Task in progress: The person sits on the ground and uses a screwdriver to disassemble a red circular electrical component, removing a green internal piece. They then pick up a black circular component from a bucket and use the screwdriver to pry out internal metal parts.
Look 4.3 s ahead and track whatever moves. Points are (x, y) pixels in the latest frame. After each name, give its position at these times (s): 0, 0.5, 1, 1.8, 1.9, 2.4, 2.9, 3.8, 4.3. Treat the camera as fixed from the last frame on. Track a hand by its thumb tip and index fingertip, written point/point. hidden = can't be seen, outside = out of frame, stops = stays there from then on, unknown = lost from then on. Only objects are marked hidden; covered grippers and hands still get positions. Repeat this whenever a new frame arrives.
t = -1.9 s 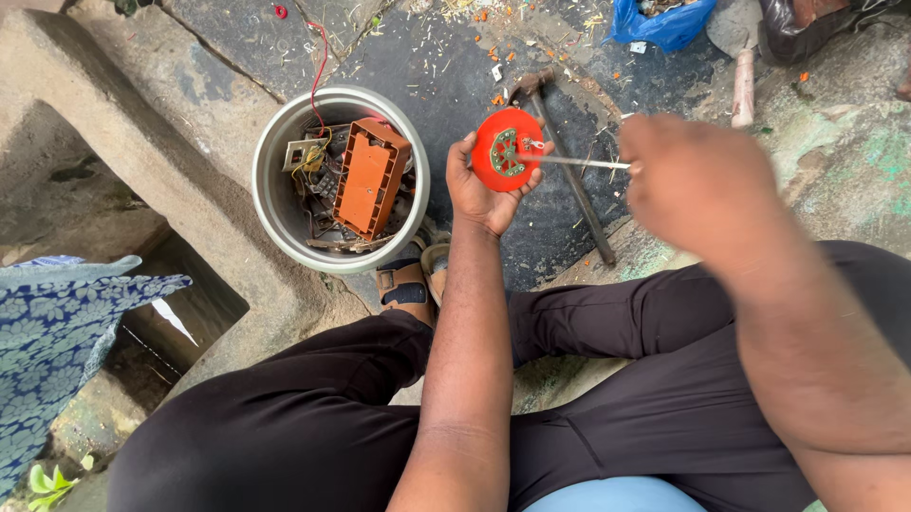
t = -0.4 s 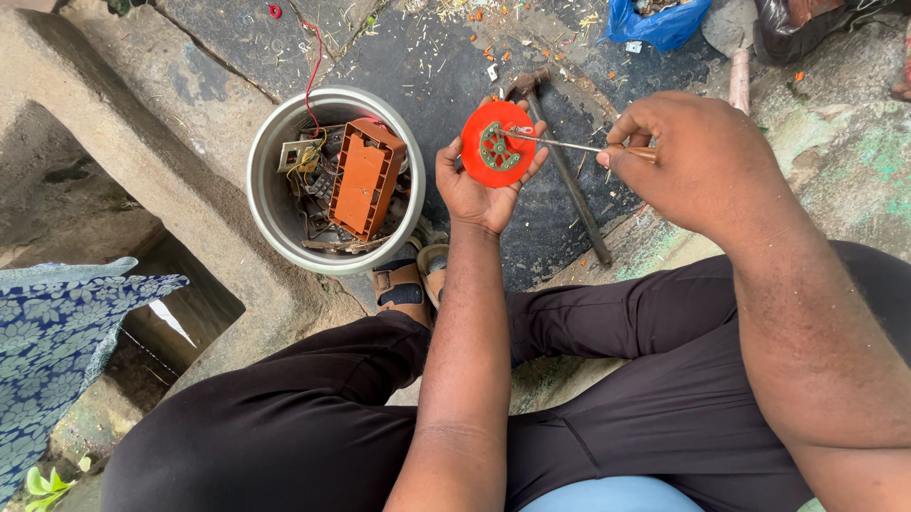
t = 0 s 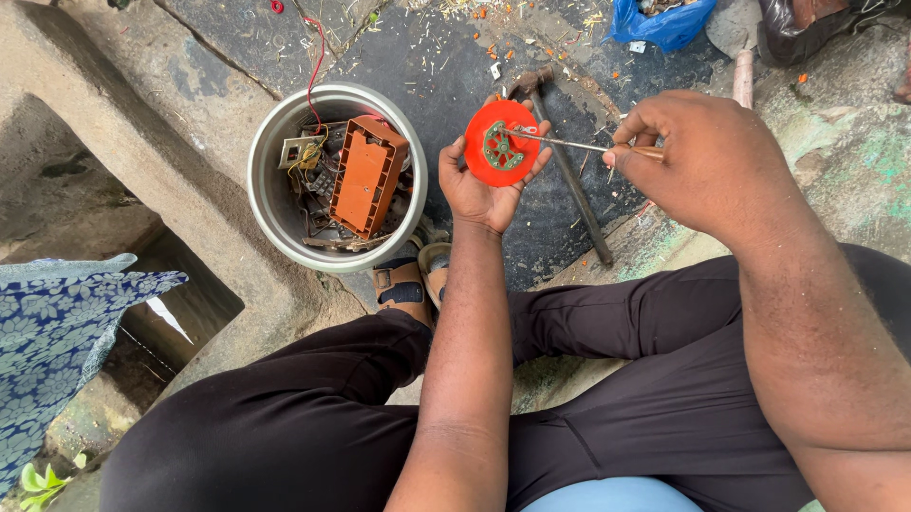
red circular plastic disc: (503, 142) (506, 146) (506, 146) (527, 171) (529, 173) (533, 173) (531, 173) (524, 170) (526, 164)
wooden-handled screwdriver: (604, 148) (604, 152) (606, 152) (613, 171) (606, 168) (603, 169) (610, 171) (605, 156) (590, 129)
green perforated plastic insert: (500, 146) (501, 148) (503, 150) (525, 174) (527, 176) (532, 177) (529, 175) (521, 171) (525, 167)
left hand: (462, 139)/(497, 97) (463, 142)/(500, 101) (465, 141)/(500, 101) (495, 153)/(534, 128) (499, 155)/(538, 132) (503, 156)/(541, 135) (500, 155)/(539, 131) (490, 153)/(527, 127) (491, 150)/(532, 122)
right hand: (614, 157)/(630, 144) (614, 158)/(627, 145) (615, 158)/(630, 147) (635, 185)/(621, 172) (637, 192)/(621, 172) (627, 192)/(623, 167) (641, 160)/(670, 152) (640, 167)/(630, 125) (609, 136)/(609, 103)

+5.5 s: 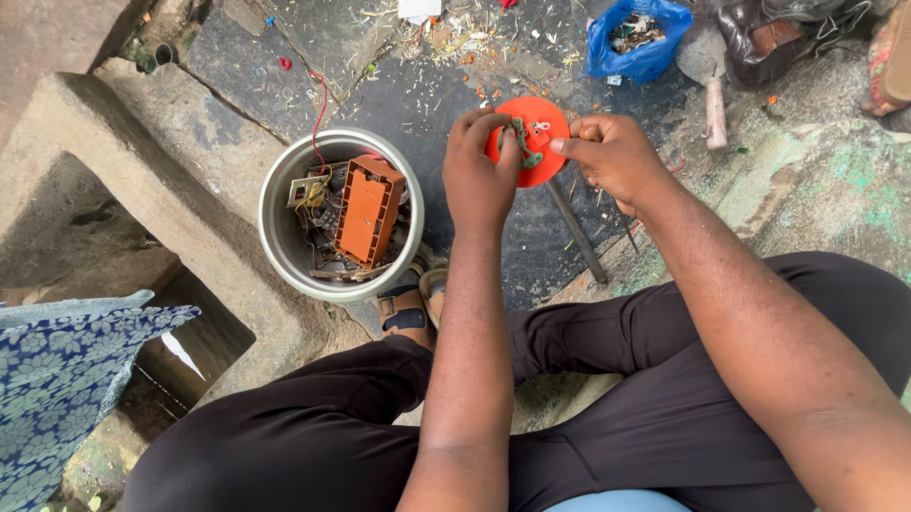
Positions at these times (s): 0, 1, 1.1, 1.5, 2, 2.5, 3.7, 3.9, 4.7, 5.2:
red circular plastic disc: (528, 141) (534, 125) (532, 127) (523, 133) (532, 131) (533, 124) (532, 136) (528, 147) (520, 134) (563, 155)
wooden-handled screwdriver: (612, 192) (607, 164) (604, 165) (594, 171) (598, 172) (598, 181) (602, 193) (604, 199) (575, 158) (594, 168)
green perforated plastic insert: (521, 145) (521, 131) (519, 133) (513, 138) (514, 145) (516, 132) (480, 155) stops
left hand: (507, 135)/(504, 120) (505, 140)/(502, 150) (504, 140)/(503, 151) (500, 144)/(496, 155) (490, 146)/(484, 161) (521, 147)/(518, 143) (475, 168)/(479, 170) (477, 179)/(480, 184) (476, 161)/(495, 151) (477, 154)/(506, 117)
right hand: (556, 145)/(562, 149) (560, 137)/(567, 142) (558, 140)/(569, 147) (549, 147)/(558, 152) (553, 142)/(560, 148) (557, 136)/(569, 144) (556, 146)/(558, 147) (556, 153)/(555, 154) (547, 150)/(555, 144) (579, 165)/(589, 161)

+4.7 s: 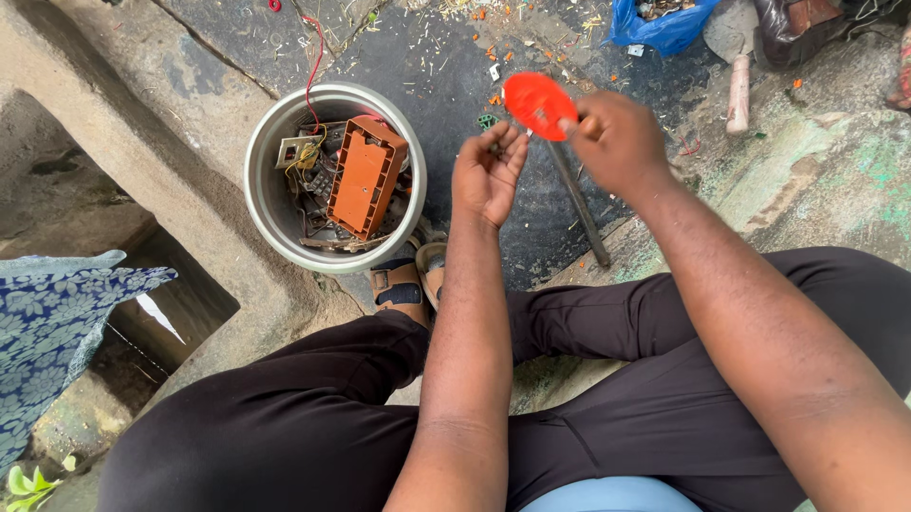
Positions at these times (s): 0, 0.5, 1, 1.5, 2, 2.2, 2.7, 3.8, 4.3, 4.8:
red circular plastic disc: (539, 107) (577, 132) (577, 141) (595, 140) (602, 135) stops
wooden-handled screwdriver: (595, 135) (608, 148) (608, 154) (613, 175) (609, 173) (648, 171) (715, 141) (674, 131) (656, 157) (636, 168)
green perforated plastic insert: (487, 122) (487, 122) (487, 122) (487, 122) (487, 122) (487, 122) (487, 122) (487, 122) (492, 121) (544, 82)
small metal terminal pieces: (498, 151) (511, 133) (518, 128) hidden hidden hidden hidden hidden hidden hidden
left hand: (486, 134)/(506, 124) (492, 126)/(525, 87) (521, 131)/(531, 90) (515, 139)/(531, 120) (519, 163)/(524, 153) (532, 166)/(531, 159) (610, 76)/(620, 66) (465, 111)/(466, 109) (501, 141)/(482, 109) (542, 122)/(542, 67)
right hand: (566, 126)/(575, 120) (592, 143)/(604, 140) (595, 153)/(605, 152) (606, 157)/(608, 154) (620, 159)/(623, 152) (637, 127)/(637, 123) (719, 102)/(724, 114) (676, 87)/(685, 97) (656, 111)/(672, 104) (640, 122)/(665, 107)

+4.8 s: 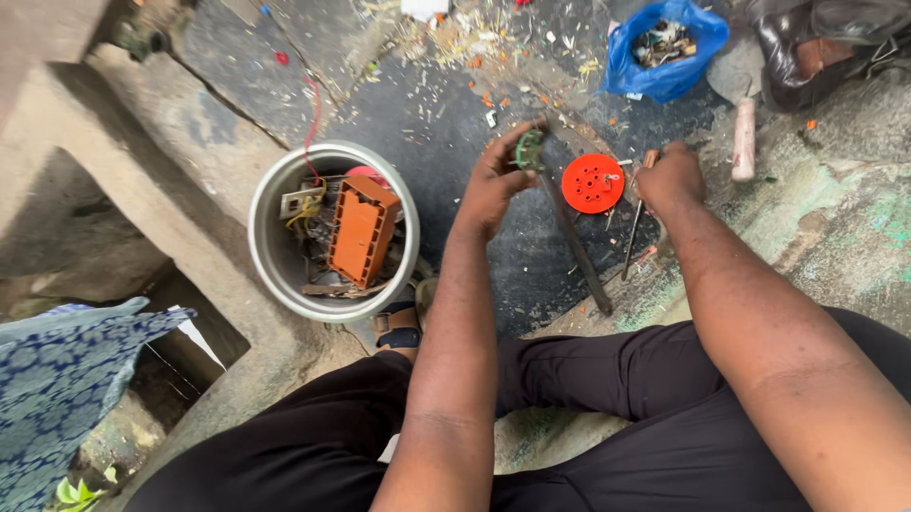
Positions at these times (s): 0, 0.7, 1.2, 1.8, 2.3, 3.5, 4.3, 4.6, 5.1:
wooden-handled screwdriver: (638, 212) (650, 318) stops
green perforated plastic insert: (528, 148) (597, 239) (597, 234) (608, 214) (597, 221) (587, 224) (583, 220) (587, 221) (597, 222)
left hand: (531, 180)/(529, 127) (562, 210)/(582, 196) (551, 208)/(573, 204) (531, 181)/(556, 178) (578, 191)/(587, 183) (565, 186)/(575, 183) (567, 188)/(574, 184) (551, 180)/(570, 179) (533, 181)/(560, 167)
right hand: (637, 171)/(664, 156) (629, 208)/(608, 195) (629, 199)/(617, 193) (630, 187)/(619, 179) (608, 196)/(599, 186) (606, 189)/(593, 176) (594, 209)/(576, 193) (603, 192)/(590, 181) (609, 190)/(608, 165)

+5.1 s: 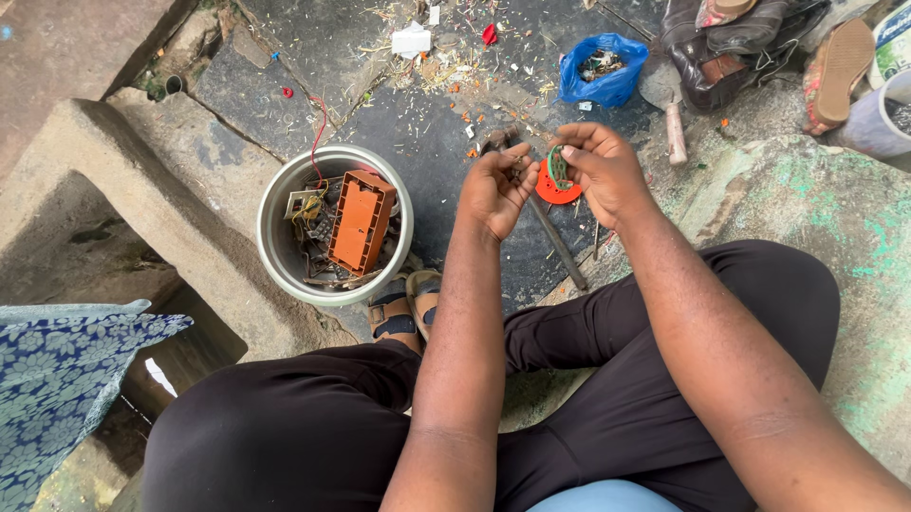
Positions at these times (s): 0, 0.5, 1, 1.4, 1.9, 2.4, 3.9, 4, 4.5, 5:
green perforated plastic insert: (558, 168) (543, 165) (541, 174) (545, 183) (549, 195) (545, 187) (549, 181) (548, 181) (547, 184) (550, 172)
left hand: (506, 156)/(527, 147) (526, 148)/(539, 146) (533, 166)/(537, 165) (537, 170)/(542, 168) (534, 175)/(536, 179) (526, 176)/(530, 181) (526, 180)/(531, 173) (525, 179)/(531, 173) (527, 180)/(534, 176) (520, 177)/(529, 168)
right hand: (566, 151)/(564, 133) (553, 170)/(548, 133) (554, 175)/(541, 150) (549, 171)/(545, 151) (545, 175)/(539, 175) (540, 168)/(528, 168) (539, 182)/(539, 176) (539, 182)/(539, 179) (538, 186)/(541, 182) (543, 179)/(547, 171)

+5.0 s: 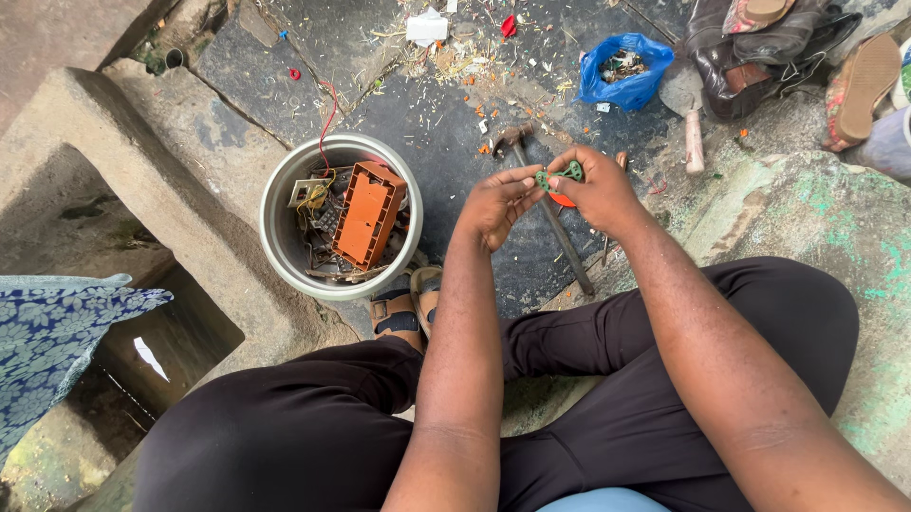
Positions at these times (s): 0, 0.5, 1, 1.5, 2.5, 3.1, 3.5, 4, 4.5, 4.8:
green perforated plastic insert: (559, 176) (562, 165) (570, 146) (567, 149) (562, 133) (577, 120) (575, 128) (559, 144) (545, 153) (547, 156)
left hand: (529, 180)/(538, 171) (533, 168)/(535, 157) (538, 153)/(552, 154) (532, 157)/(539, 160) (524, 139)/(536, 137) (555, 148)/(561, 146) (556, 159)/(560, 160) (539, 163)/(546, 173) (532, 171)/(536, 178) (530, 154)/(540, 165)
right hand: (552, 184)/(557, 176) (557, 173)/(560, 165) (571, 158)/(570, 164) (568, 163)/(573, 134) (584, 138)/(586, 118) (587, 133)/(595, 124) (586, 140)/(594, 129) (567, 157)/(576, 147) (556, 169)/(562, 138) (551, 169)/(552, 155)

